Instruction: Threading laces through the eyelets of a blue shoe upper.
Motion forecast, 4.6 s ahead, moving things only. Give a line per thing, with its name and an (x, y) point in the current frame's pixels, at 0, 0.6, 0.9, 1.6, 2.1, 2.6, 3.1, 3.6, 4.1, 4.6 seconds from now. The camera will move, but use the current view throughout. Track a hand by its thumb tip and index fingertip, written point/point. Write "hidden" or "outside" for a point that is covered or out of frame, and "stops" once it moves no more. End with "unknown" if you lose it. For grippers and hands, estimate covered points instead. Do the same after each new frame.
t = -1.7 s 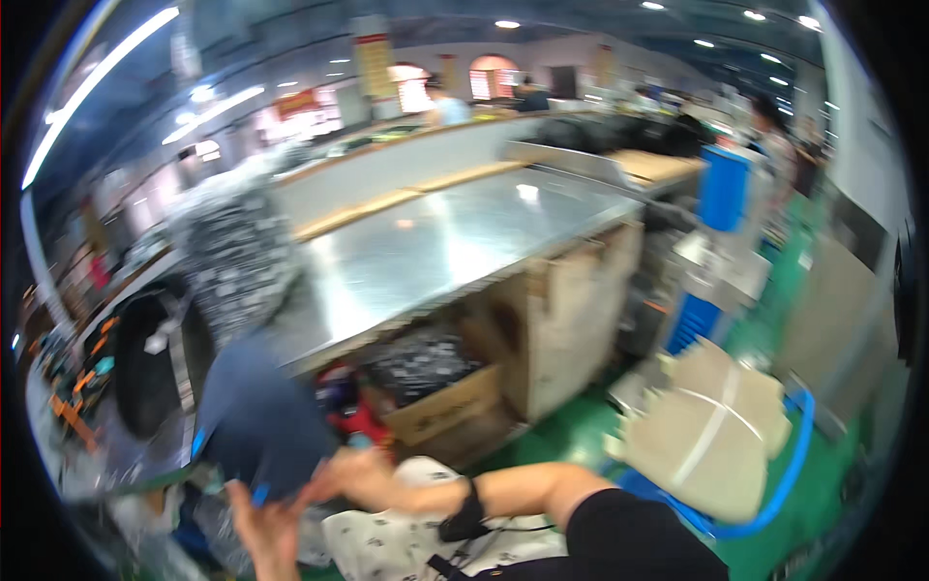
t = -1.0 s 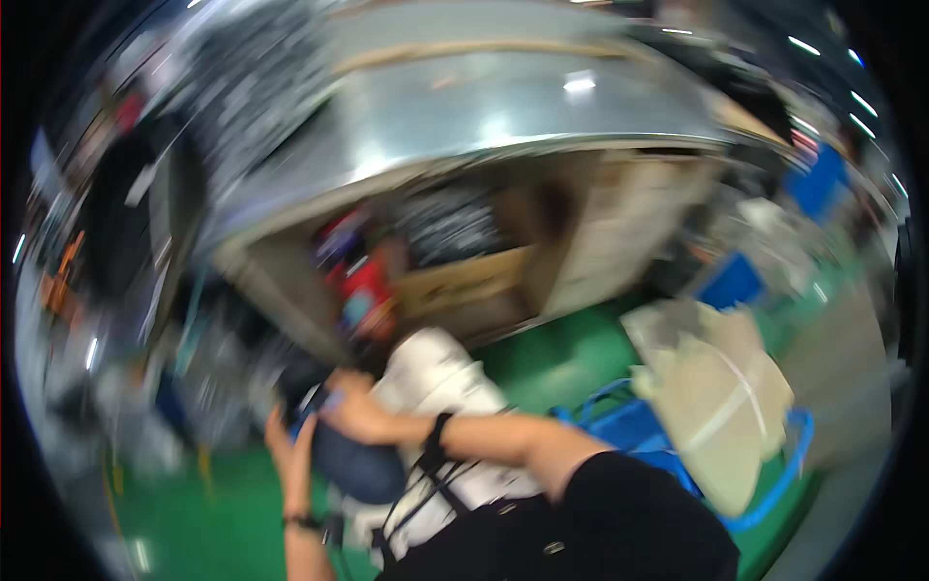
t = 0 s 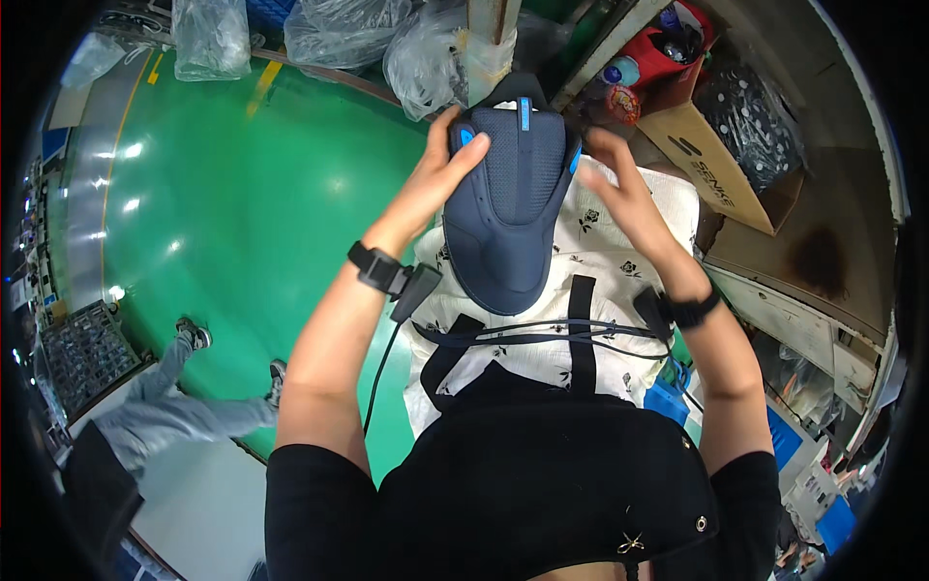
navy shoelace: hidden (719, 189) (312, 244) (390, 344) (623, 326) (693, 233) (696, 233) (685, 223) (673, 314) (663, 320)
left hand: (483, 142)/(458, 115) (381, 274)/(407, 246) (224, 263)/(232, 254) (191, 363)/(207, 350) (386, 244)/(381, 238) (477, 224)/(472, 226) (478, 223)/(475, 220) (473, 233)/(487, 207) (478, 210)/(474, 195) (490, 211)/(486, 201)
right hand: (576, 180)/(582, 152) (803, 186)/(782, 155) (791, 201)/(790, 182) (805, 246)/(803, 235) (663, 195)/(651, 201) (558, 236)/(558, 238) (537, 226)/(544, 224) (555, 242)/(547, 214) (551, 214)/(547, 191) (551, 223)/(546, 207)

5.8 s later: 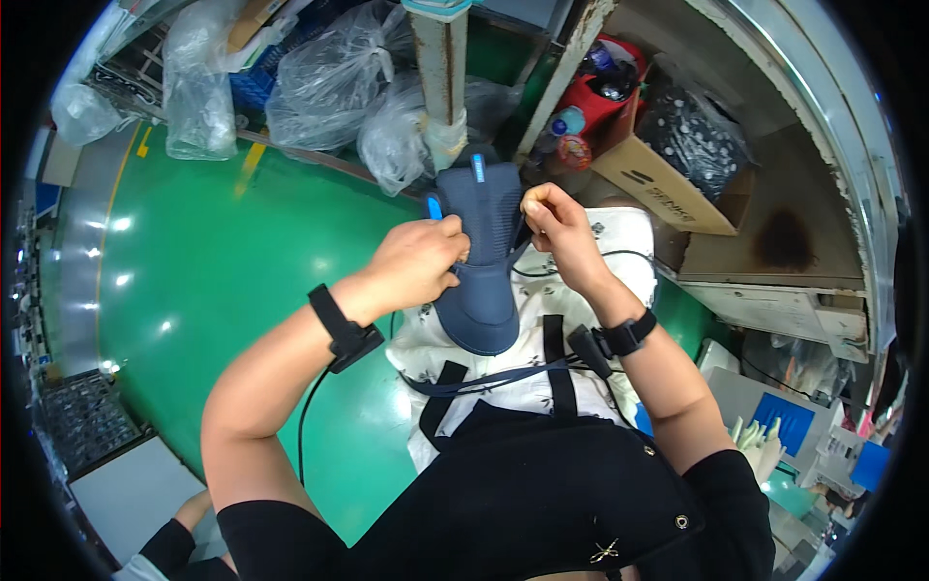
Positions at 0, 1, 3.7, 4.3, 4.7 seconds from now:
navy blue shoe upper: (479, 256) (460, 257) (463, 262) stops
navy shoelace: (617, 253) (622, 256) (403, 316) (478, 275) (477, 272)
left hand: (451, 283)/(455, 262) (440, 271)/(431, 269) (196, 407)/(199, 405) (431, 274)/(427, 268) (428, 269)/(421, 274)
right hand: (522, 212)/(519, 219) (461, 258)/(454, 262) (517, 252)/(514, 253) (515, 266)/(518, 263) (524, 273)/(521, 256)

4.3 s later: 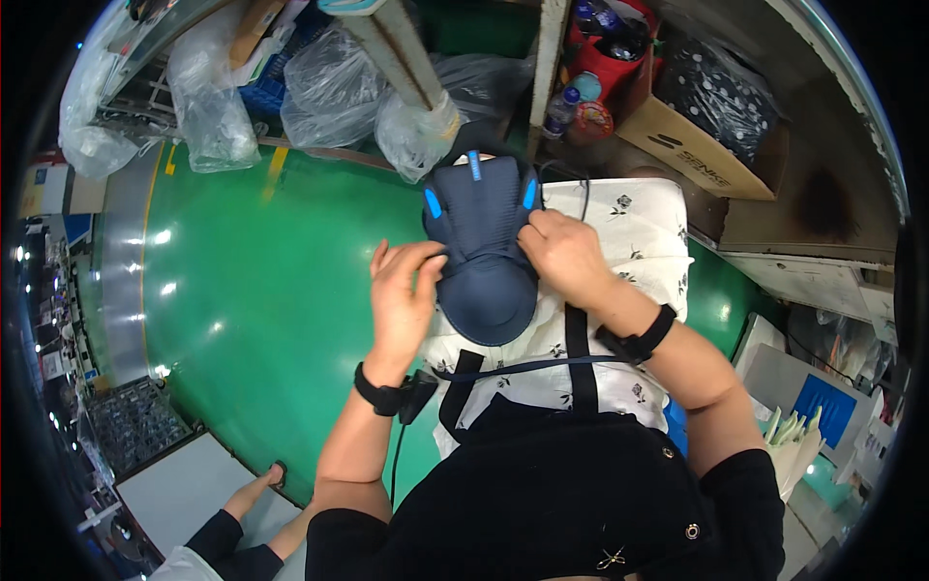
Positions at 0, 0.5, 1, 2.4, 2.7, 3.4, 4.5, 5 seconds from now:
navy shoelace: (491, 260) (490, 257) (493, 258) (474, 249) (555, 188) (480, 241) stops
left hand: (441, 263)/(437, 256) (437, 259)/(432, 264) (451, 254)/(447, 259) (466, 224)/(464, 231) (470, 262)/(446, 210) (300, 258)/(301, 256) (430, 247)/(428, 245) (444, 230)/(447, 218)
right hand: (530, 247)/(533, 244) (541, 254)/(536, 237) (527, 241)/(531, 235) (489, 263)/(494, 263) (495, 260)/(492, 276) (643, 172)/(634, 175) (540, 227)/(533, 211) (539, 234)/(525, 218)

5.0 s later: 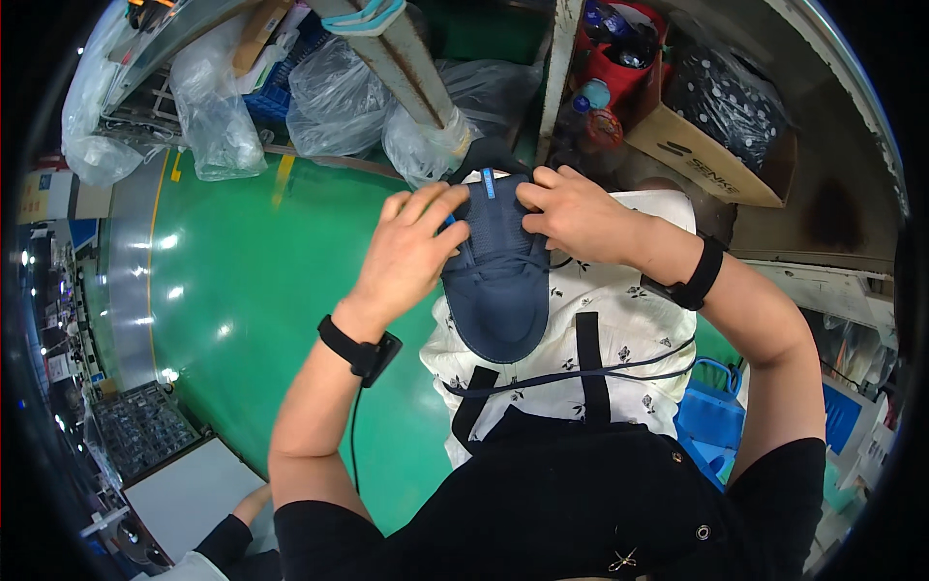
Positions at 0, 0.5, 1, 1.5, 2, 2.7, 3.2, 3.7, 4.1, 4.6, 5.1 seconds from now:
navy shoelace: (496, 263) (493, 263) (515, 268) (511, 264) (518, 266) (522, 265) (495, 263) (494, 258) (494, 255) (491, 245) (501, 249)
left hand: (457, 248)/(460, 236) (463, 231)/(462, 235) (469, 225)/(467, 220) (471, 243)/(463, 227) (491, 244)/(501, 234) (496, 234)/(502, 223) (493, 188)/(490, 186) (473, 245)/(468, 240) (475, 238)/(469, 238) (313, 242)/(303, 252) (471, 277)/(472, 259)
right hand: (552, 250)/(538, 234) (525, 238)/(531, 238) (501, 347)/(505, 344) (545, 287)/(543, 286) (544, 251)/(544, 251) (546, 274)/(551, 267) (520, 224)/(526, 223) (499, 222)/(504, 195) (504, 211)/(514, 209) (618, 155)/(620, 140) (594, 223)/(583, 214)

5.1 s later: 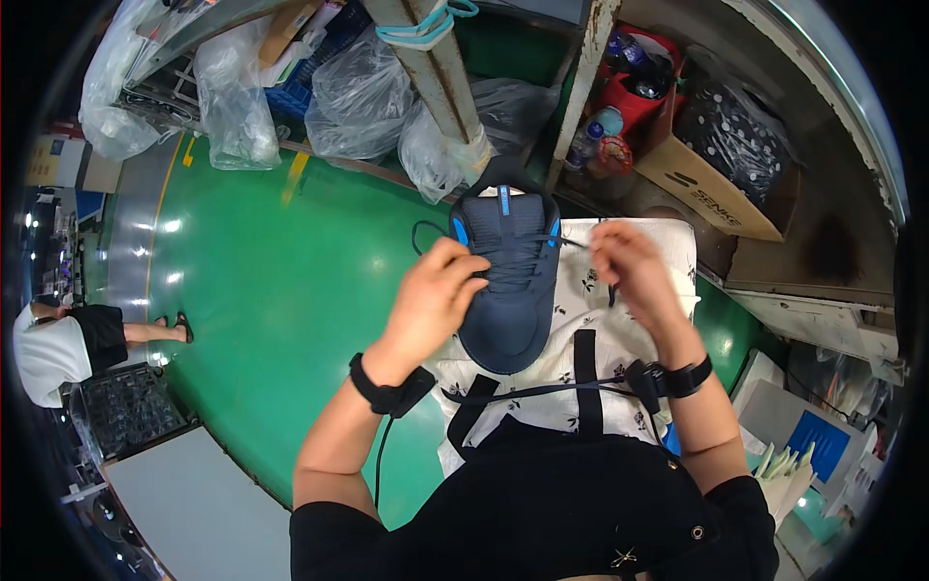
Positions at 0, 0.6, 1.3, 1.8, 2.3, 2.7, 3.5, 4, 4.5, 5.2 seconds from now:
left hand: (482, 285)/(485, 269) (497, 278)/(493, 266) (457, 277)/(457, 254) (328, 254)/(338, 250) (447, 257)/(447, 255) (442, 240)/(438, 241) (473, 243)/(459, 238) (471, 250)/(475, 222) (472, 250)/(475, 225) (472, 258)/(471, 243)
right hand: (603, 244)/(592, 235) (545, 277)/(544, 284) (539, 252)/(547, 262) (545, 263)/(546, 265) (744, 227)/(725, 224) (631, 217)/(625, 210) (556, 243)/(564, 242) (558, 245)/(564, 244) (551, 243)/(552, 230) (551, 249)/(558, 234)

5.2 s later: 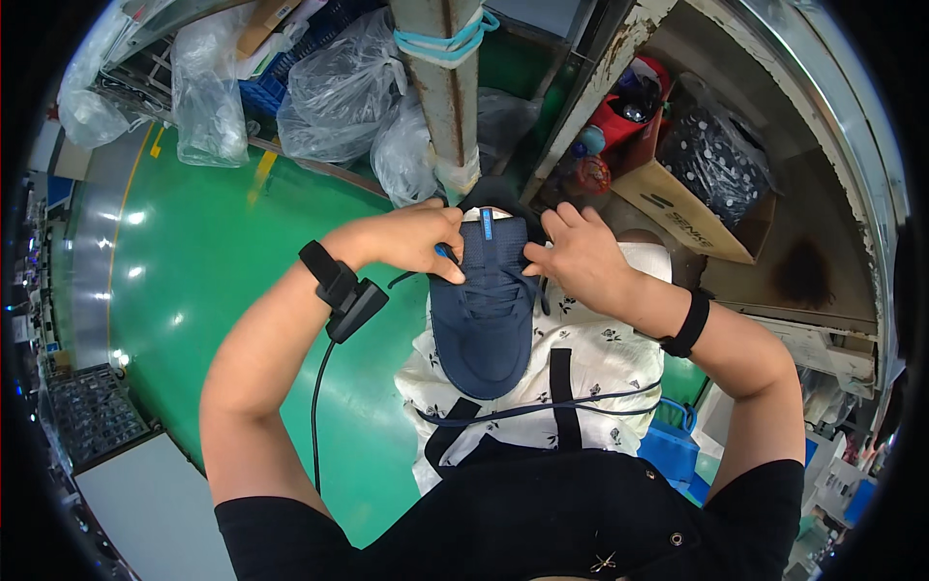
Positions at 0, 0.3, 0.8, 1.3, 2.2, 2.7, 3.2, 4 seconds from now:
left hand: (452, 279)/(451, 262) (469, 262)/(464, 261) (467, 246)/(472, 244) (400, 250)/(405, 235) (427, 252)/(428, 258) (440, 252)/(434, 256) (444, 261)/(449, 231) (446, 257)/(441, 237)
right hand: (533, 272)/(541, 257) (522, 271)/(523, 261) (478, 302)/(484, 302) (623, 226)/(616, 205) (533, 259)/(545, 260) (538, 255)/(539, 239) (502, 241)/(510, 248) (469, 248)/(467, 242)

